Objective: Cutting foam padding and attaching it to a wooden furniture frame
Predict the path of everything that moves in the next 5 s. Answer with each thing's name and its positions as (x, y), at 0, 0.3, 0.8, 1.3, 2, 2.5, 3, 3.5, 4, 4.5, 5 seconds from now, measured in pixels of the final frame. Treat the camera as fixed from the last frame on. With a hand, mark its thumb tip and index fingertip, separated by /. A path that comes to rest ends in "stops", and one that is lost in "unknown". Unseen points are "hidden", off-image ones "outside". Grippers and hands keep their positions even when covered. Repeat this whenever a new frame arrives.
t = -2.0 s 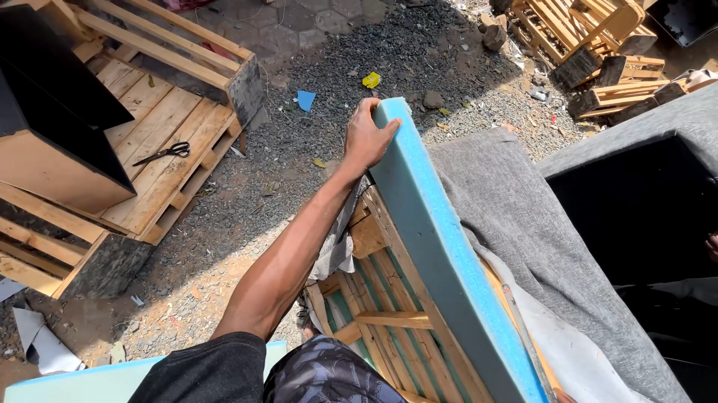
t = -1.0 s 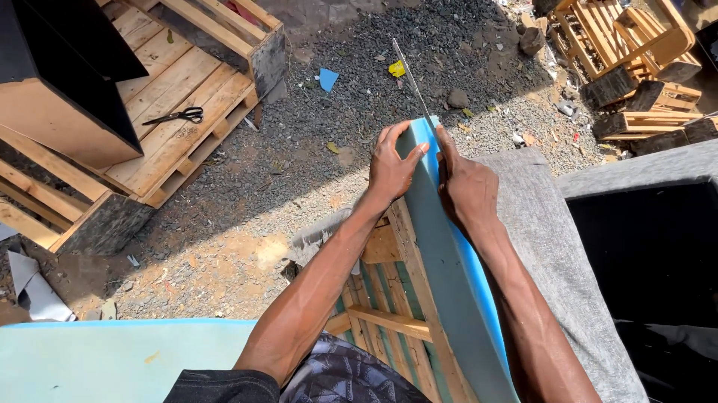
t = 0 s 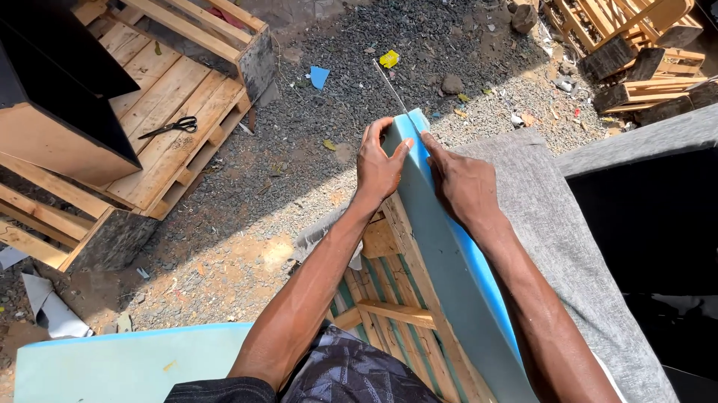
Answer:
long blue foam strip: (466, 280) (477, 292) (474, 299) (498, 323) (503, 328) (508, 349) (507, 330) (518, 343) (500, 348) (493, 347) (509, 355)
hacksaw blade: (406, 112) (431, 163) (432, 162) (461, 216) (480, 255) (458, 236) (493, 272) (510, 327) (522, 332) (487, 299) (512, 325)
left hand: (411, 142)/(393, 122) (408, 146)/(393, 126) (428, 166)/(439, 157) (421, 174)/(440, 161) (419, 182)/(436, 165) (448, 229)/(458, 221) (440, 229)/(461, 220) (485, 268)/(455, 257) (488, 278)/(469, 293) (474, 281)/(493, 274) (465, 287)/(491, 278)
right hand: (435, 160)/(428, 141) (455, 202)/(446, 180) (447, 193)/(438, 168) (489, 251)/(471, 223) (525, 296)/(497, 267) (510, 272)/(473, 247) (529, 308)/(509, 285) (542, 369)/(524, 343) (544, 390)/(530, 350) (505, 339)/(493, 308) (540, 366)/(521, 337)

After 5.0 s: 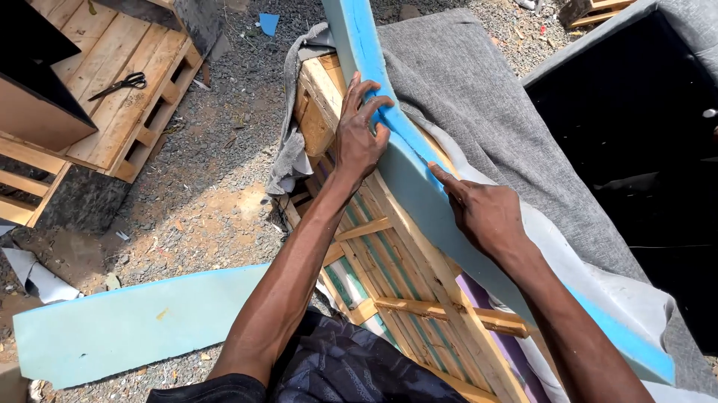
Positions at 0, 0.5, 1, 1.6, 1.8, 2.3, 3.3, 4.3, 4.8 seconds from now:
long blue foam strip: (421, 185) (425, 200) (426, 187) (429, 194) (429, 208) (423, 227) (426, 230) (423, 195) (425, 193)
hacksaw blade: (424, 160) (434, 201) (429, 172) (439, 155) (449, 160) (428, 167) (437, 183) (428, 217) (434, 254)
left hand: (371, 127)/(389, 108) (375, 111)/(396, 95) (405, 129)/(408, 119) (463, 267)/(445, 280) (439, 265)/(418, 276) (424, 137)/(429, 129) (419, 154)/(430, 141) (419, 204)/(415, 219) (414, 203)/(414, 217)
right hand: (455, 194)/(432, 170) (462, 242)/(446, 210) (440, 209)/(436, 180) (453, 186)/(446, 162) (461, 188)/(454, 165) (440, 201)/(435, 172) (456, 226)/(447, 198) (438, 258)/(431, 227) (447, 294)/(437, 262)

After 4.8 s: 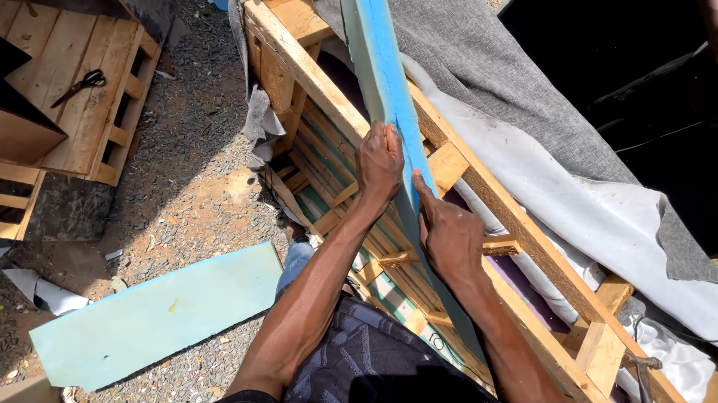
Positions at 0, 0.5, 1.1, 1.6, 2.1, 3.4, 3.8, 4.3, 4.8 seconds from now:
long blue foam strip: (395, 112) (407, 134) (484, 131) (432, 194) (439, 192) (500, 154) (507, 152) (492, 166) (491, 170)
hacksaw blade: (412, 170) (432, 195) (483, 187) (472, 204) (442, 243) (474, 239) (469, 248) (455, 273) (454, 286)
left hand: (386, 124)/(389, 141) (420, 171)/(413, 190) (477, 156)/(472, 159) (477, 158)/(469, 161) (481, 154)/(464, 156) (478, 199)/(464, 200) (478, 203)/(466, 200) (477, 201)/(467, 200) (471, 201)/(466, 203)
right hand: (430, 208)/(415, 177) (441, 237)/(436, 207) (478, 205)/(488, 184) (464, 221)/(475, 202) (435, 258)/(447, 240) (469, 255)/(481, 234) (465, 263)/(476, 242) (455, 281)/(463, 262) (452, 292)/(461, 271)

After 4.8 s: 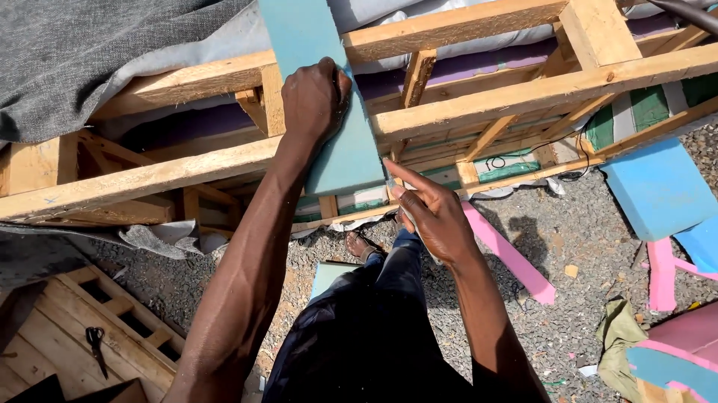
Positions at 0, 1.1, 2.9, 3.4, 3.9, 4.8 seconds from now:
long blue foam strip: (303, 45) (334, 40) hidden (382, 53) (410, 51) (402, 60)
hacksaw blade: (390, 182) (418, 222) (524, 46) (617, 100) (608, 84) (582, 123)
left hand: (331, 89)/(330, 96) (406, 48)/(420, 20) unknown
right hand: (392, 192)/(383, 161) (420, 234)/(412, 227) (536, 48)/(496, 31) (619, 118)/(589, 117) (610, 95)/(592, 99) (592, 112)/(571, 119)

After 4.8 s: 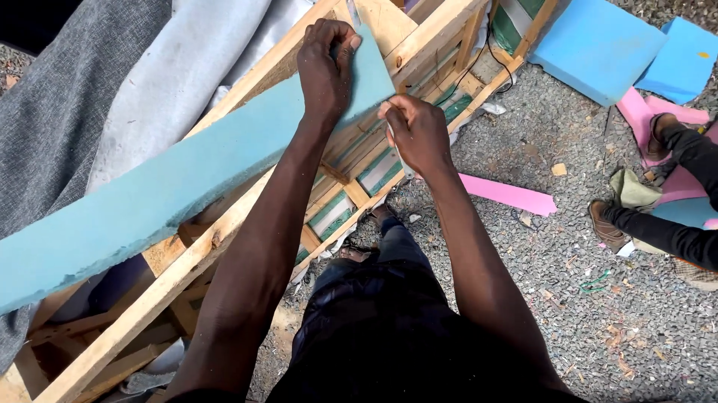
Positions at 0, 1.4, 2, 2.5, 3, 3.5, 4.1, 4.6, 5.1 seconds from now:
long blue foam strip: (191, 174) (162, 197) (201, 225) (202, 224) (200, 206) (210, 197) (207, 194) (212, 188) (201, 201)
hacksaw blade: (387, 118) (338, 181) (389, 110) (356, 149) (404, 96) (392, 109) (364, 145) (338, 184) (317, 197)
left hand: (355, 35)/(352, 47) (282, 58)/(267, 80) (334, 62)/(315, 59) (346, 79)/(322, 65) (385, 51)/(397, 30) (385, 51)/(398, 25) (380, 54)/(395, 30) (381, 55)/(395, 28) (373, 50)/(389, 27)
right hand: (385, 107)/(378, 117) (335, 179)/(333, 191) (386, 103)/(378, 116) (356, 139)/(351, 152) (406, 89)/(400, 96) (399, 89)/(387, 101) (371, 120)/(363, 132) (340, 169)/(333, 179) (317, 186)/(313, 198)

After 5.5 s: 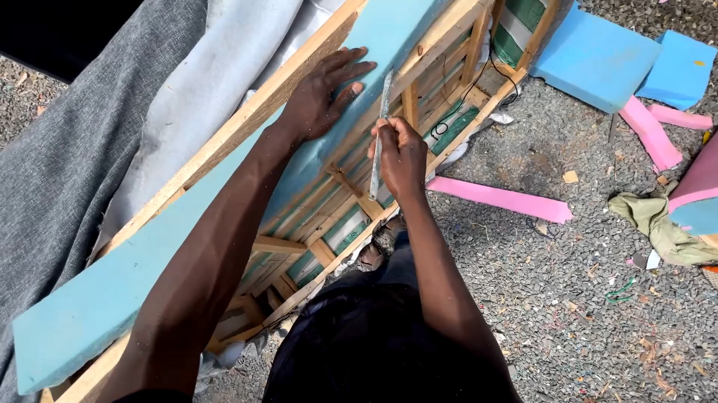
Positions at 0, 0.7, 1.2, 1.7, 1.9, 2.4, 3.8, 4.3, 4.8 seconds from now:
long blue foam strip: (230, 179) (236, 190) (232, 197) (224, 204) (248, 196) (270, 203) (281, 216) (296, 182) (314, 149)
hacksaw blade: (380, 134) (348, 160) (315, 205) (300, 234) (307, 237) (318, 202) (294, 259) (286, 302) (360, 183)
left hand: (359, 86)/(374, 65) (362, 90)/(380, 70) (361, 89)/(376, 68) (352, 88)/(364, 65) (274, 111)/(253, 137) (279, 115)/(261, 124) (292, 128)/(287, 104) (297, 80)/(285, 52) (309, 104)/(286, 70)
right hand: (382, 122)/(374, 137) (364, 123)/(355, 133) (314, 192)/(310, 206) (299, 217)/(296, 230) (305, 218)/(302, 231) (313, 170)/(314, 187) (292, 224)/(290, 238) (279, 275)/(287, 289) (352, 151)/(351, 170)

